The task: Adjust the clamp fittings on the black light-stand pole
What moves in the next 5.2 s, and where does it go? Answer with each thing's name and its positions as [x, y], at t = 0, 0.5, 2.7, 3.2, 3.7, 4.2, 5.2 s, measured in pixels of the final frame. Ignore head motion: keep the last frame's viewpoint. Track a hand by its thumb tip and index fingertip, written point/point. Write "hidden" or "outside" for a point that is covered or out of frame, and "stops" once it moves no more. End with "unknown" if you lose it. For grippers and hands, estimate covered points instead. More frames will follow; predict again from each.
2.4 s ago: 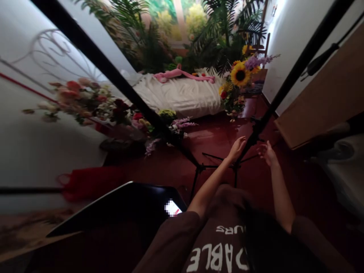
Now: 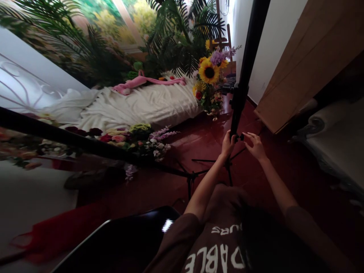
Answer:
black light stand: [97, 148] [97, 148] [98, 147] [99, 147] [90, 148] [58, 142] [56, 139]
left hand: [234, 135]/[234, 132] [234, 135]/[234, 131] [133, 152]/[135, 150] [133, 154]/[136, 151] [129, 156]/[134, 151] [85, 141]/[103, 137] [73, 137]/[94, 134]
right hand: [245, 142]/[243, 134] [242, 137]/[242, 139] [155, 153]/[155, 158] [147, 151]/[159, 152] [153, 161]/[158, 158] [153, 162]/[145, 153] [140, 150]/[158, 161]

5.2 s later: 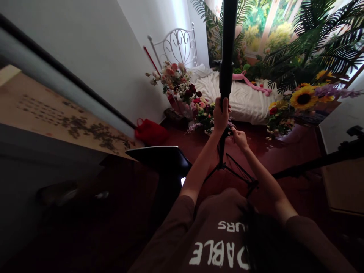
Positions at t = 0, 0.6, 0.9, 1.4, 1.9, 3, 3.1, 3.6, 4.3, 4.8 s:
black light stand: [327, 159] [327, 159] [327, 159] [327, 159] [332, 153] [343, 152] [343, 153] [335, 154] [324, 156] [321, 157]
black light stand: [225, 95] [225, 103] [225, 106] stops
left hand: [225, 97]/[228, 101] [226, 123]/[224, 117] [229, 148]/[223, 142] [278, 160]/[277, 156] [302, 170]/[301, 168] [302, 171]/[301, 167] [302, 171]/[300, 167] [302, 172]/[300, 165] stops
right hand: [232, 125]/[232, 139] [236, 137]/[233, 146] [250, 158]/[249, 164] [304, 179]/[300, 179] [310, 174]/[302, 178] [348, 145]/outside [351, 138]/outside [325, 150]/[347, 140] [309, 178]/[313, 171] [311, 177]/[300, 180]

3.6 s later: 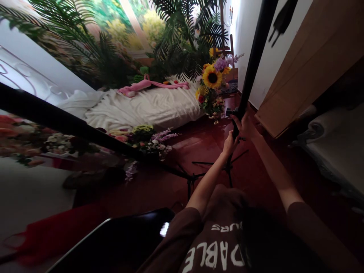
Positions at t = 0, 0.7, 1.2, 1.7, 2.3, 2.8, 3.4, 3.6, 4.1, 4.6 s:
black light stand: [241, 112] [240, 117] [239, 118] [239, 119] [238, 125] stops
left hand: [239, 136]/[236, 132] [237, 137]/[235, 132] [238, 136]/[235, 132] [238, 136]/[235, 132] [212, 147]/[215, 148] [119, 156]/[125, 152] [120, 147]/[136, 146] stops
right hand: [231, 116]/[239, 99] [242, 139]/[242, 132] [243, 137]/[242, 143] [243, 135]/[248, 143] [231, 153]/[227, 151] [182, 155]/[175, 159] [159, 150]/[154, 153] [157, 150]/[154, 152] [154, 151]/[153, 152] [126, 134]/[131, 124]

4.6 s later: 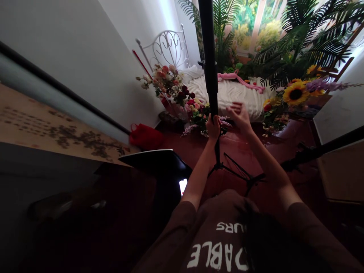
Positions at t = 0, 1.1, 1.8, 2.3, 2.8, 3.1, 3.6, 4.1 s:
black light stand: [304, 156] [304, 156] [304, 156] [304, 156] [304, 156] [304, 156] [304, 156] [310, 150]
black light stand: [213, 102] [214, 105] [216, 109] stops
right hand: [223, 108]/[228, 103] [206, 111]/[212, 101] [224, 120]/[223, 112] [223, 134]/[226, 131] [224, 126]/[225, 139] [241, 141]/[234, 148] [280, 182]/[277, 181] [305, 168]/[297, 173]

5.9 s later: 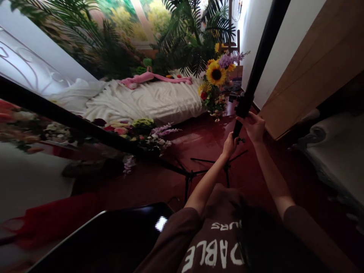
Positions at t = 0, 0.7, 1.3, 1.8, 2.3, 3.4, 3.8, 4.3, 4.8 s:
black light stand: [242, 112] [242, 114] [241, 116] [241, 116] [241, 116] [243, 120] stops
black light stand: [102, 136] [102, 136] [102, 136] [102, 136] [102, 136] [115, 138] [113, 136] [112, 137] [110, 135]
left hand: [237, 137]/[236, 133] [237, 137]/[236, 134] [237, 137]/[236, 134] [237, 138]/[236, 134] [236, 139]/[235, 133] [140, 153]/[144, 148] stops
right hand: [239, 117]/[240, 111] [244, 142]/[243, 138] [242, 135]/[247, 143] [242, 144]/[243, 139] [244, 140]/[241, 144] [171, 153]/[169, 164] [158, 144]/[165, 151] [146, 153]/[159, 150] [128, 153]/[130, 145]

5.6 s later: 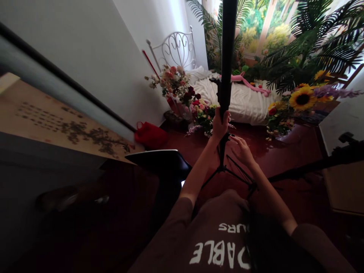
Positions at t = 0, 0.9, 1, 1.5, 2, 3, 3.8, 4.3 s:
black light stand: [325, 162] [325, 162] [325, 162] [325, 162] [325, 162] [325, 162] [331, 155] [331, 155]
left hand: [227, 112]/[227, 111] [229, 107]/[228, 104] [229, 107]/[228, 105] [229, 107]/[228, 104] [226, 123]/[225, 117] [291, 169]/[291, 164] [301, 172]/[300, 170] [302, 172]/[300, 170]
right hand: [232, 147]/[230, 137] [231, 141]/[231, 133] [230, 141]/[231, 133] [231, 133]/[232, 141] [234, 134]/[231, 143] [315, 185]/[300, 186] [309, 178]/[308, 180] [306, 179]/[316, 172]

